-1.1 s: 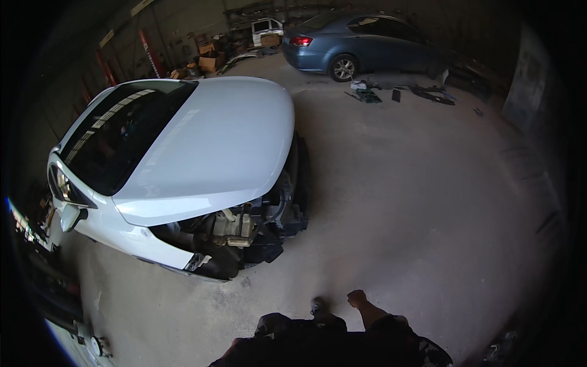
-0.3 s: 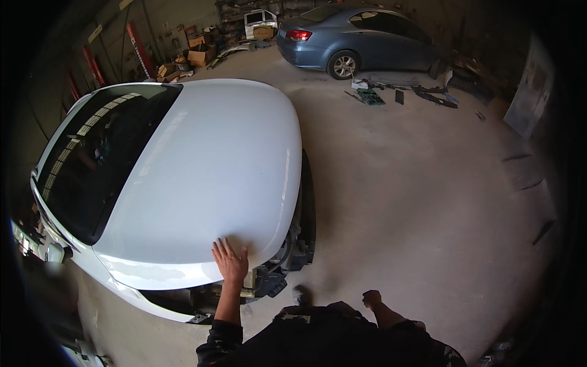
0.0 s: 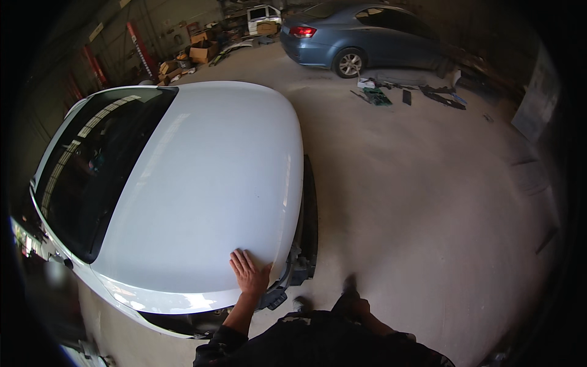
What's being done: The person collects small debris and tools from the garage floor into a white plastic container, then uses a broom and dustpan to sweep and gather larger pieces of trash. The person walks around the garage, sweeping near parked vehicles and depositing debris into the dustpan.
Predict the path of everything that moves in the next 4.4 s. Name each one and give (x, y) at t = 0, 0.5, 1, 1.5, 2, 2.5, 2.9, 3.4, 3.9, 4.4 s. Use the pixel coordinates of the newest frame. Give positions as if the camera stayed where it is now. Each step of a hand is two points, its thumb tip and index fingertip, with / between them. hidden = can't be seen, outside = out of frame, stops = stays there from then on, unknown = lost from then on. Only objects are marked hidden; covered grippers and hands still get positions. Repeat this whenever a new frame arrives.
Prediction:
left hand: (270, 266)/(244, 251) (289, 246)/(260, 237) (281, 246)/(255, 238) (278, 239)/(256, 232) (291, 151)/(272, 143) (284, 113)/(268, 107) (265, 97)/(251, 96) (223, 94)/(211, 96) (220, 99)/(214, 102) (263, 78)/(262, 80)
right hand: (351, 300)/(355, 303) (378, 261)/(380, 261) (369, 248)/(369, 249) (388, 252)/(388, 251) (379, 215)/(379, 214) (373, 173)/(373, 176) (364, 132)/(366, 132) (314, 100)/(314, 101) (284, 92)/(285, 93) (248, 73)/(249, 75)

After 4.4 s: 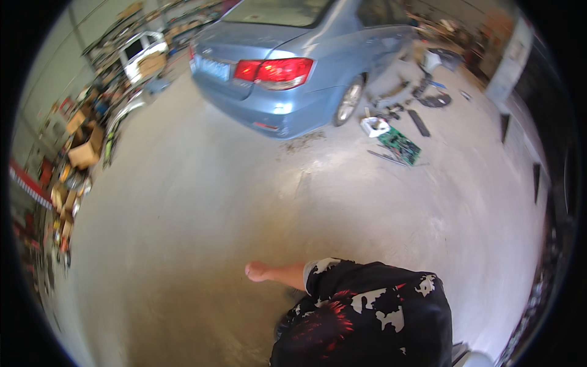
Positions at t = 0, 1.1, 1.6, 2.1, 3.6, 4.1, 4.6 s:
left hand: (304, 277)/(295, 272) (232, 325)/(230, 322) (227, 319)/(226, 319) (229, 332)/(231, 334) (233, 333)/(239, 328) (244, 223)/(242, 217) (256, 245)/(254, 242)
right hand: (251, 275)/(254, 276) (278, 298)/(281, 297) (296, 294)/(298, 294) (306, 290)/(310, 290) (165, 322)/(167, 321) (232, 320)/(239, 320) (306, 315)/(309, 311)

